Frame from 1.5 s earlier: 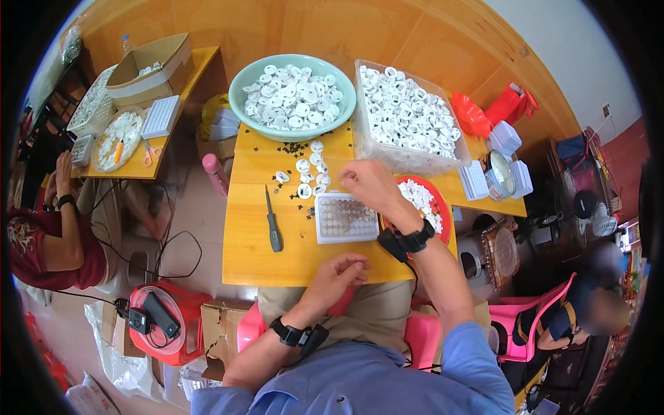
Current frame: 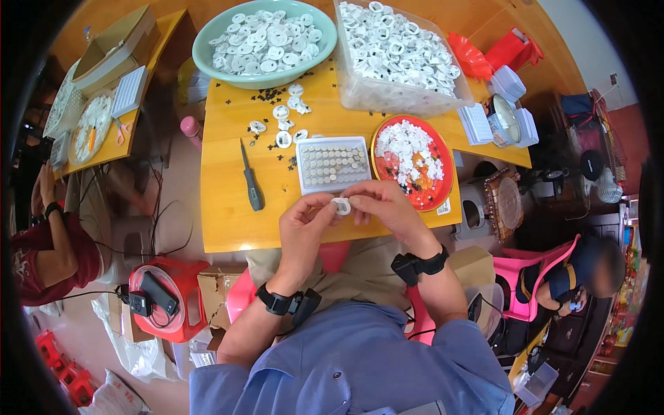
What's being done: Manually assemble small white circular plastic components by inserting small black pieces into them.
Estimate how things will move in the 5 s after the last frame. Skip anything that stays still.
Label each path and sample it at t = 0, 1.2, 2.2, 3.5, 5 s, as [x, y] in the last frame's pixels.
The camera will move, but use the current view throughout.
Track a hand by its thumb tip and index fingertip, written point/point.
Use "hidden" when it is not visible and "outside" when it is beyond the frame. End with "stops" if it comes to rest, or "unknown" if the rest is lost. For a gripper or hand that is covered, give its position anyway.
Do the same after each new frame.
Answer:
right hand: [352, 200]/[345, 200] [373, 178]/[370, 171] [356, 201]/[356, 196] [365, 179]/[362, 172] [350, 204]/[349, 202]

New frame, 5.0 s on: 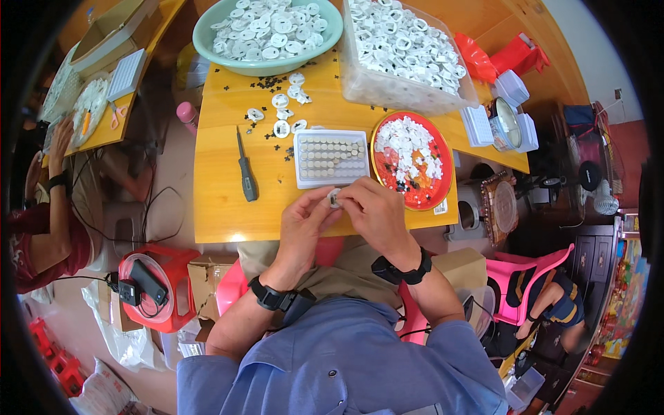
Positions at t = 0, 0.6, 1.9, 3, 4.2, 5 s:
white round plastic component: [334, 197] [337, 204] [334, 199] [339, 203] [341, 205] [341, 209]
small white plastic cover: hidden hidden [397, 176] [341, 202] hidden hidden
left hand: [327, 199]/[333, 188] [329, 204]/[335, 195] [320, 198]/[329, 189] [329, 198]/[340, 192] [338, 207]/[341, 196] [338, 209]/[339, 203]
right hand: [345, 198]/[345, 197] [343, 201]/[347, 196] [402, 174]/[402, 167] [351, 202]/[349, 196] [350, 205]/[348, 198] [349, 210]/[348, 204]

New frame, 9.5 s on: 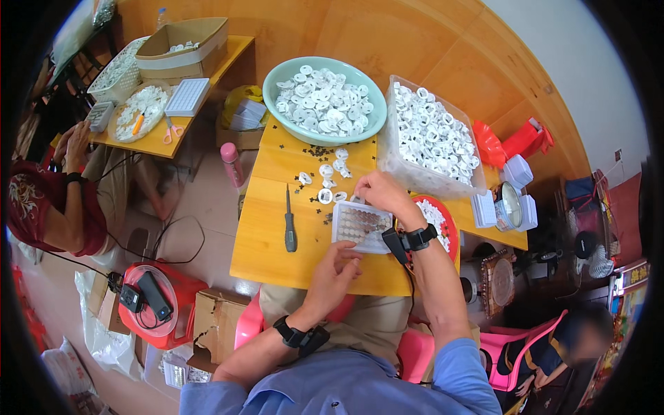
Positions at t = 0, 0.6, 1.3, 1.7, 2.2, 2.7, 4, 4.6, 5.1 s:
white round plastic component: [357, 199] [358, 237] [368, 270] [354, 257] [356, 256] [356, 257] hidden [357, 258] [355, 260]
left hand: [356, 263]/[354, 246] [346, 250]/[349, 235] [362, 266]/[367, 262] [346, 254]/[356, 247] stops
right hand: [361, 191]/[359, 194] [365, 227]/[364, 227] [374, 263]/[369, 259] [377, 242]/[371, 238] [375, 245]/[374, 239] [367, 259]/[367, 257] [376, 240]/[375, 234] [370, 259]/[369, 256] [368, 258]/[365, 256]

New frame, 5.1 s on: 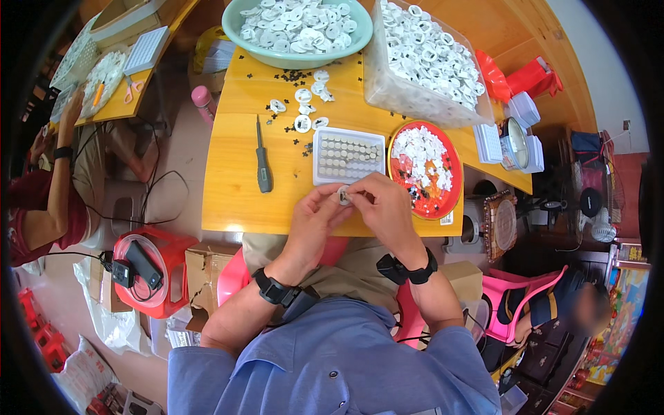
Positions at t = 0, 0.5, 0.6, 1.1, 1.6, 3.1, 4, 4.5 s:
white round plastic component: [343, 196] [345, 197] [346, 198] [358, 205] [347, 213] [351, 206] stops
small white plastic cover: hidden hidden hidden hidden hidden [424, 178] [425, 180] [355, 202]
left hand: [337, 195]/[345, 187] [336, 196]/[343, 188] [338, 196]/[344, 189] [350, 201]/[356, 194] [352, 212]/[355, 205] [342, 201]/[354, 195] stops
right hand: [358, 194]/[354, 192] [357, 196]/[356, 192] [357, 198]/[356, 194] [365, 200]/[364, 195] [381, 206]/[379, 199] [429, 179]/[430, 173] [425, 181]/[424, 175] [364, 204]/[361, 197]

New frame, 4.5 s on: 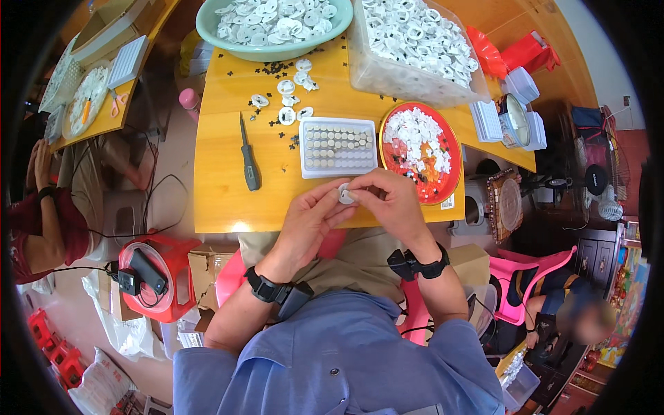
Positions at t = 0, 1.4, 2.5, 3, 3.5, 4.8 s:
white round plastic component: [347, 194] [344, 200] [351, 186] [343, 188] [341, 182] hidden
white round plastic component: [305, 113] [305, 113] [305, 113] [305, 113] [305, 113] [336, 153]
left hand: [335, 188]/[349, 181] [342, 198]/[341, 191] [340, 197]/[338, 181] [336, 193]/[340, 181] [335, 191]/[340, 175] [324, 179]/[340, 177]
right hand: [356, 194]/[353, 186] [354, 198]/[352, 192] [361, 192]/[362, 182] [351, 196]/[352, 190] [353, 184]/[352, 177] [345, 142]/[339, 140]

